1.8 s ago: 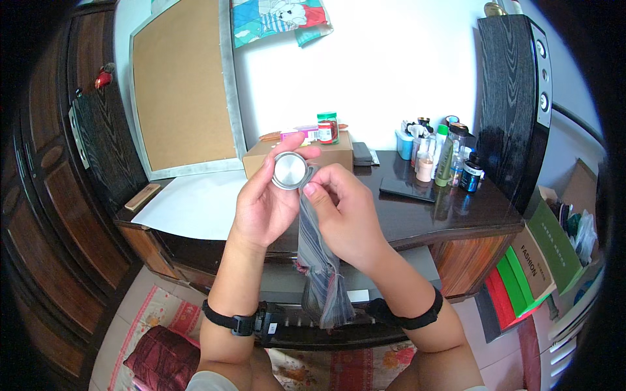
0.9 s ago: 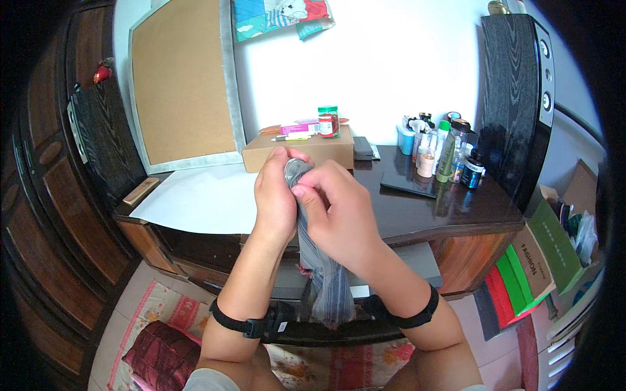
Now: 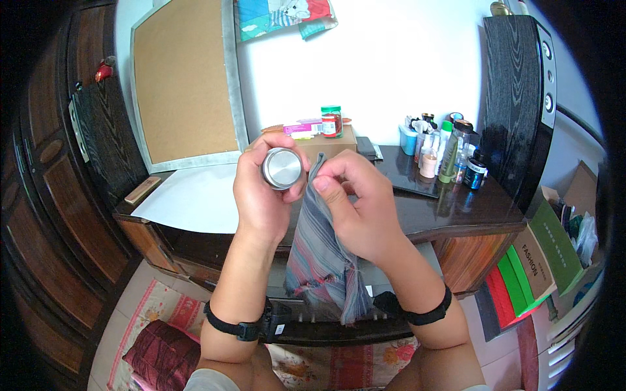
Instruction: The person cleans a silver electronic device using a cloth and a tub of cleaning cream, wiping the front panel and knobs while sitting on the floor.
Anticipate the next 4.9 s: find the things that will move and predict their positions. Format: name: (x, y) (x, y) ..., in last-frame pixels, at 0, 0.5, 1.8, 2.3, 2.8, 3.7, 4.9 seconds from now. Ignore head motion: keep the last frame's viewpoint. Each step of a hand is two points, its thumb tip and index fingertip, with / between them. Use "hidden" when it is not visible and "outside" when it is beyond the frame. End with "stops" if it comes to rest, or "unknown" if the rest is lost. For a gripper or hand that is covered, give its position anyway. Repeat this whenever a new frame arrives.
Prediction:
round silver knob: (283, 168) (301, 173) (304, 179) (305, 176) (291, 176) (293, 184) hidden
gray striped cloth: (323, 252) (324, 256) (327, 261) (338, 240) (318, 243) (316, 247) (323, 259)
left hand: (260, 142)/(292, 143) (285, 156)/(308, 158) (301, 172)/(306, 172) (281, 149)/(311, 157) (282, 151)/(309, 157) (286, 153)/(305, 172) (301, 163)/(315, 186)
right hand: (317, 184)/(320, 181) (313, 190)/(317, 189) (320, 173)/(325, 178) (338, 161)/(330, 165) (310, 204)/(314, 175) (317, 194)/(312, 178) (325, 204)/(311, 195)

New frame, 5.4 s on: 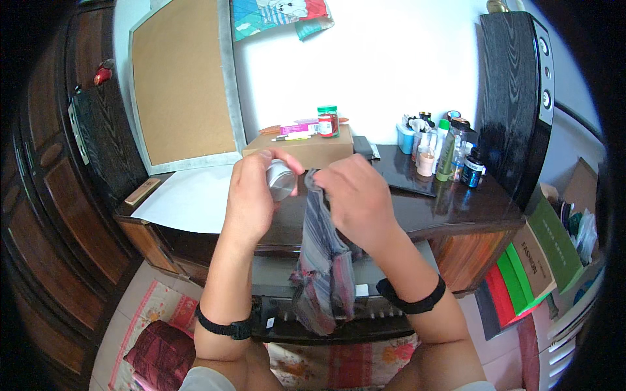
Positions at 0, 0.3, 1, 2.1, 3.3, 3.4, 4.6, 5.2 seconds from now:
round silver knob: (281, 180) (287, 178) (293, 176) (302, 185) (296, 168) (298, 169) (293, 178) (283, 175)
gray striped cloth: (322, 256) (322, 245) (338, 265) (333, 253) (326, 254) (325, 254) (321, 268) (327, 246)
left hand: (270, 149)/(296, 164) (262, 140)/(294, 156) (272, 154)/(293, 160) (295, 166)/(304, 172) (277, 147)/(306, 147) (277, 147)/(306, 148) (278, 164)/(296, 167) (261, 152)/(284, 147)
right hand: (336, 187)/(328, 175) (331, 170)/(327, 165) (303, 191)/(307, 182) (330, 159)/(343, 159) (307, 181)/(308, 176) (308, 182)/(308, 177) (301, 192)/(303, 185) (318, 169)/(316, 167)

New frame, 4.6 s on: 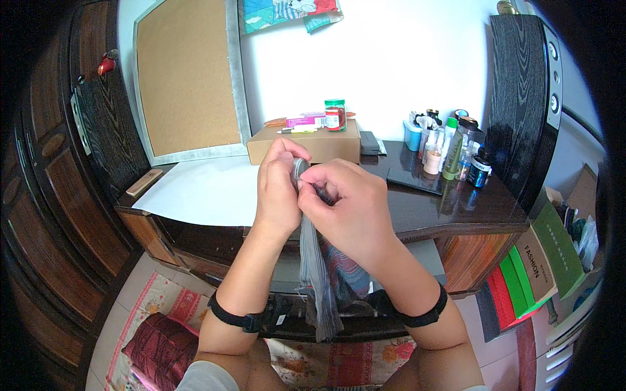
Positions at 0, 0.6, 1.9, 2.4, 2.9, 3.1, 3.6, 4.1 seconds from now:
round silver knob: (298, 171) (289, 167) (290, 170) (289, 175) (283, 169) (285, 172) (289, 172) (283, 177)
gray striped cloth: (327, 264) (333, 242) (317, 273) (325, 247) (318, 264) (317, 264) (319, 266) (314, 251)
left hand: (283, 156)/(302, 159) (266, 143)/(289, 139) (270, 156)/(286, 158) (268, 154)/(287, 156) (267, 159)/(281, 149) (269, 161)/(282, 152) (285, 166)/(288, 161) (273, 164)/(284, 158)
right hand: (307, 185)/(309, 178) (325, 161)/(323, 160) (295, 184)/(298, 183) (324, 157)/(321, 158) (293, 189)/(294, 187) (294, 189)/(295, 188) (300, 186)/(303, 187) (309, 158)/(305, 157)

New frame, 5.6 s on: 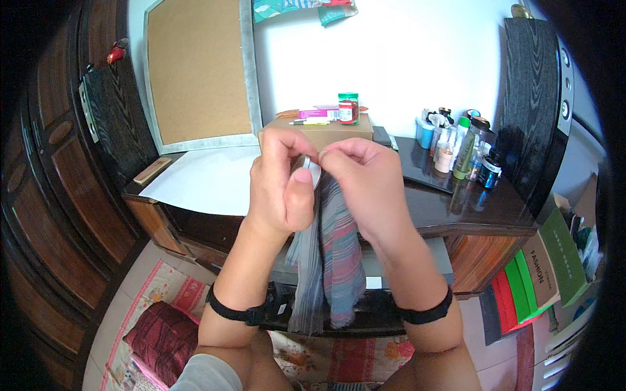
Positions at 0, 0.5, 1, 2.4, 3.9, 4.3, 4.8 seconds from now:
round silver knob: (309, 171) (292, 159) (298, 152) (291, 175) (305, 167) (304, 152) (330, 136)
gray striped cloth: (327, 249) (344, 229) (366, 233) (321, 229) (331, 219) (336, 203) (358, 190)
left hand: (295, 157)/(294, 137) (264, 133)/(292, 120) (274, 124)/(313, 125) (244, 161)/(289, 173) (246, 146)/(295, 170) (280, 142)/(295, 146) (312, 136)/(319, 142)
right hand: (327, 156)/(325, 156) (350, 147)/(348, 147) (388, 138)/(392, 136) (311, 191)/(316, 147) (333, 155)/(313, 165) (354, 143)/(320, 170) (384, 126)/(360, 142)

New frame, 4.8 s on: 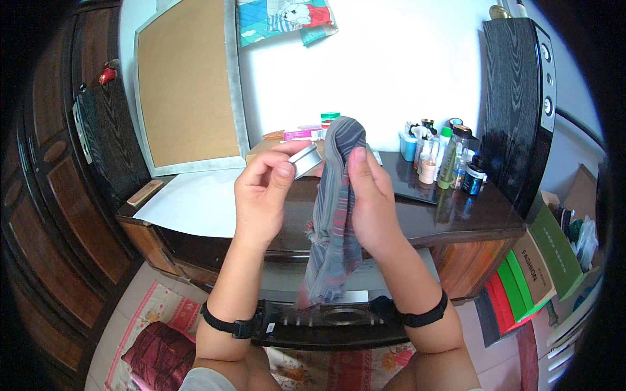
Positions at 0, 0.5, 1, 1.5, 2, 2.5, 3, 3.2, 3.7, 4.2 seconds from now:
round silver knob: (305, 161) (307, 157) (293, 160) (282, 165) (303, 164) (313, 160) (330, 171) (326, 169) (335, 183) (316, 207)
gray striped cloth: (335, 210) (333, 216) (315, 226) (314, 224) (385, 236) (371, 208) (353, 203) (346, 207) (354, 235) (340, 245)
left hand: (288, 163)/(296, 167) (299, 157)/(305, 162) (281, 155)/(285, 172) (259, 149)/(276, 168) (277, 146)/(305, 152) (299, 156)/(306, 144) (340, 189)/(317, 138) (340, 192)/(326, 144) (335, 205)/(338, 163) (334, 207)/(310, 191)
right hand: (356, 148)/(335, 164) (351, 154)/(336, 159) (303, 189)/(305, 173) (333, 188)/(329, 200) (388, 165)/(392, 184) (396, 136)/(376, 154) (369, 145)/(350, 163) (363, 158)/(349, 165) (346, 169)/(328, 180) (330, 181)/(322, 207)

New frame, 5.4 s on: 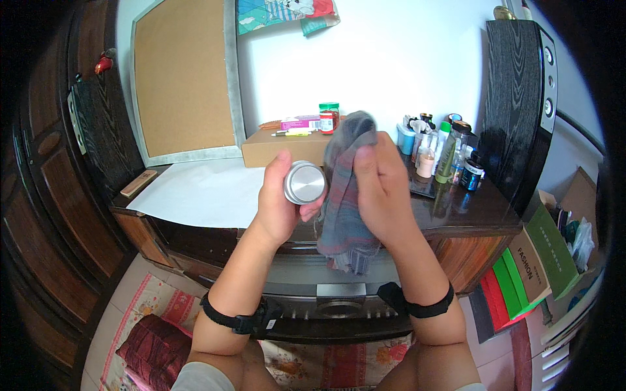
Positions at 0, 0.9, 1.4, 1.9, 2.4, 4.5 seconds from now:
round silver knob: (305, 183) (290, 178) (299, 181) (309, 189) (293, 180) (328, 163)
gray striped cloth: (346, 195) (321, 222) (345, 208) (353, 211) (327, 229) (355, 219)
left hand: (281, 144)/(320, 185) (281, 154)/(321, 161) (281, 147)/(305, 191) (281, 148)/(315, 187) (287, 149)/(319, 168) (335, 194)/(329, 136)
right hand: (354, 150)/(346, 151) (306, 176)/(300, 157) (376, 135)/(346, 138) (339, 167)/(313, 165) (303, 206)/(309, 159) (346, 161)/(336, 166)

